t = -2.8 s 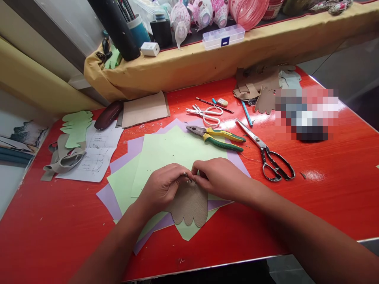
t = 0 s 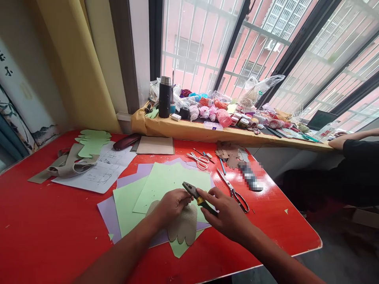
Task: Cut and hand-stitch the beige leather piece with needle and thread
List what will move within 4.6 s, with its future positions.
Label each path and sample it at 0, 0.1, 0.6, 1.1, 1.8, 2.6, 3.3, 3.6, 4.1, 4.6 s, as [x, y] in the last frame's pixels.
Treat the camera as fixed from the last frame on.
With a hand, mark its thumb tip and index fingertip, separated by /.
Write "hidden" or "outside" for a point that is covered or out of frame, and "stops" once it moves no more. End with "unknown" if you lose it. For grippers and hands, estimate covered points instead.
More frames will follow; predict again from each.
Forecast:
yellow and green pliers: [198, 198] [201, 194] [213, 175] [205, 192] [201, 191] [202, 200] [207, 186] [208, 203] [201, 184] [197, 176]
right hand: [205, 206]/[196, 188] [206, 204]/[198, 185] [212, 188]/[206, 166] [208, 200]/[202, 179] [208, 200]/[198, 180] [206, 211]/[198, 189] [209, 200]/[201, 177] [213, 213]/[205, 193] [204, 193]/[201, 180] [198, 181]/[195, 175]

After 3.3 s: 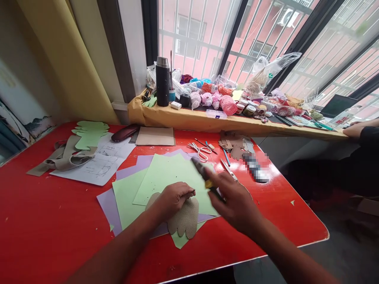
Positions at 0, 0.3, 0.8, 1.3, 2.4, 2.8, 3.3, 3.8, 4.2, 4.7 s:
beige leather piece: [183, 218] [181, 219] [184, 216] [185, 213] [183, 212] [183, 212] [184, 215] [185, 215] [185, 209] [184, 208]
yellow and green pliers: [208, 180] [209, 196] [202, 177] [198, 169] [201, 171] stops
thin metal hole punch: [193, 192] [191, 193] [189, 192] [188, 189] [183, 180] stops
left hand: [190, 193]/[195, 199] [190, 193]/[193, 200] [189, 190]/[191, 197] [188, 188]/[190, 194] [186, 178]/[186, 178] [180, 181]/[181, 177] [185, 196]/[187, 196] [185, 196]/[187, 198] [186, 192]/[184, 197] [188, 190]/[185, 196]
right hand: [210, 195]/[202, 171] [215, 206]/[207, 186] [206, 186]/[202, 172] [199, 174]/[196, 167] [191, 192]/[187, 190] [191, 194]/[188, 193] [192, 196]/[190, 195] [192, 196]/[191, 197] [193, 192]/[192, 194] [191, 192]/[190, 194]

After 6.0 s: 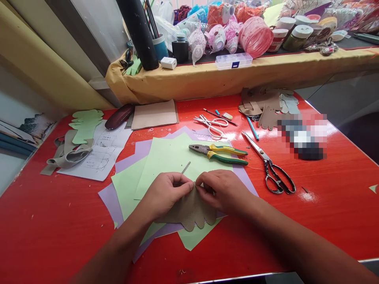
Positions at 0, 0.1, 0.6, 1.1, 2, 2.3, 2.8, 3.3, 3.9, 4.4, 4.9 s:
beige leather piece: [189, 208] [189, 208] [190, 204] [191, 204] [193, 202] [188, 199] [191, 212] [203, 201] [200, 204] [199, 205] [198, 226]
left hand: [194, 185]/[193, 190] [194, 184]/[193, 189] [193, 181]/[192, 186] [194, 183]/[193, 187] [191, 185]/[193, 186] [185, 185]/[191, 187] [195, 197]/[186, 207] [187, 169]/[195, 171] [195, 178]/[194, 184] [195, 180]/[193, 185] [193, 197]/[194, 201]
right hand: [200, 187]/[199, 189] [200, 187]/[199, 188] [203, 181]/[204, 181] [209, 173]/[207, 174] [200, 192]/[201, 192] [194, 214]/[188, 215] [209, 186]/[198, 173] [198, 186]/[204, 187] [198, 185]/[204, 188] [197, 189]/[204, 192] [196, 224]/[207, 213]

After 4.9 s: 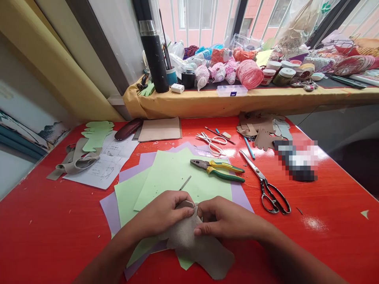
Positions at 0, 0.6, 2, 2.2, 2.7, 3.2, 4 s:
beige leather piece: [195, 242] [199, 234] [197, 239] stops
left hand: [192, 210]/[192, 214] [194, 203]/[192, 209] [189, 195]/[191, 195] [188, 191]/[190, 192] [187, 187]/[190, 189] [187, 195]/[191, 195] [193, 205]/[194, 204]
right hand: [194, 238]/[205, 228] [199, 207]/[204, 212] [202, 197]/[200, 195] [203, 197]/[200, 196] [204, 194]/[202, 194] [239, 238]/[262, 251] [206, 211]/[209, 214]

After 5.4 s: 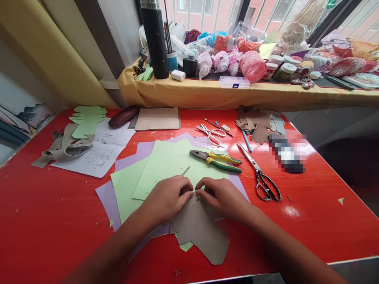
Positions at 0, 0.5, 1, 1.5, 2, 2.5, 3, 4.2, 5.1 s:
beige leather piece: [198, 226] [197, 227] [197, 226] [198, 226] [198, 227] [198, 229] [204, 216] [209, 207] [193, 197]
left hand: [190, 193]/[192, 194] [190, 192]/[192, 196] [193, 195]/[191, 194] [189, 197]/[190, 198] [188, 200]/[188, 202] [190, 200]/[195, 203] [191, 191]/[191, 195] [190, 190]/[192, 195] [192, 176]/[189, 179]
right hand: [198, 192]/[196, 193] [198, 195]/[197, 194] [196, 197]/[196, 195] [200, 199]/[195, 197] [200, 198]/[196, 194] [200, 202]/[198, 201] [203, 173]/[203, 175] [200, 127]/[203, 126] [201, 171]/[205, 172]

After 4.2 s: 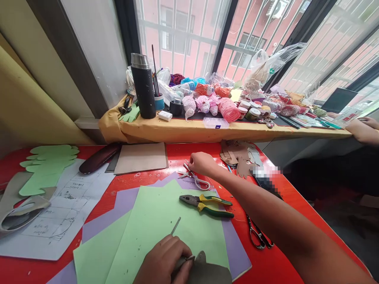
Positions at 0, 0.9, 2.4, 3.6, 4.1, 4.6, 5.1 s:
beige leather piece: [206, 272] [189, 268] [184, 269] [185, 273] [184, 273] [183, 275] [184, 270]
thin white marking pen: hidden [196, 225] [191, 241] [191, 242] [190, 244] [188, 244] [187, 240]
left hand: [185, 258]/[187, 264] [186, 238]/[182, 239] [183, 237]/[176, 238] [186, 239]/[176, 242] [183, 238]/[174, 243] [181, 241]/[175, 246] [181, 239]/[176, 242]
right hand: [188, 164]/[191, 163] [196, 234]/[201, 232] [191, 245]/[192, 244] [191, 245]/[191, 244] [189, 246]/[187, 245] [185, 246]/[184, 241] [187, 240]/[185, 242]

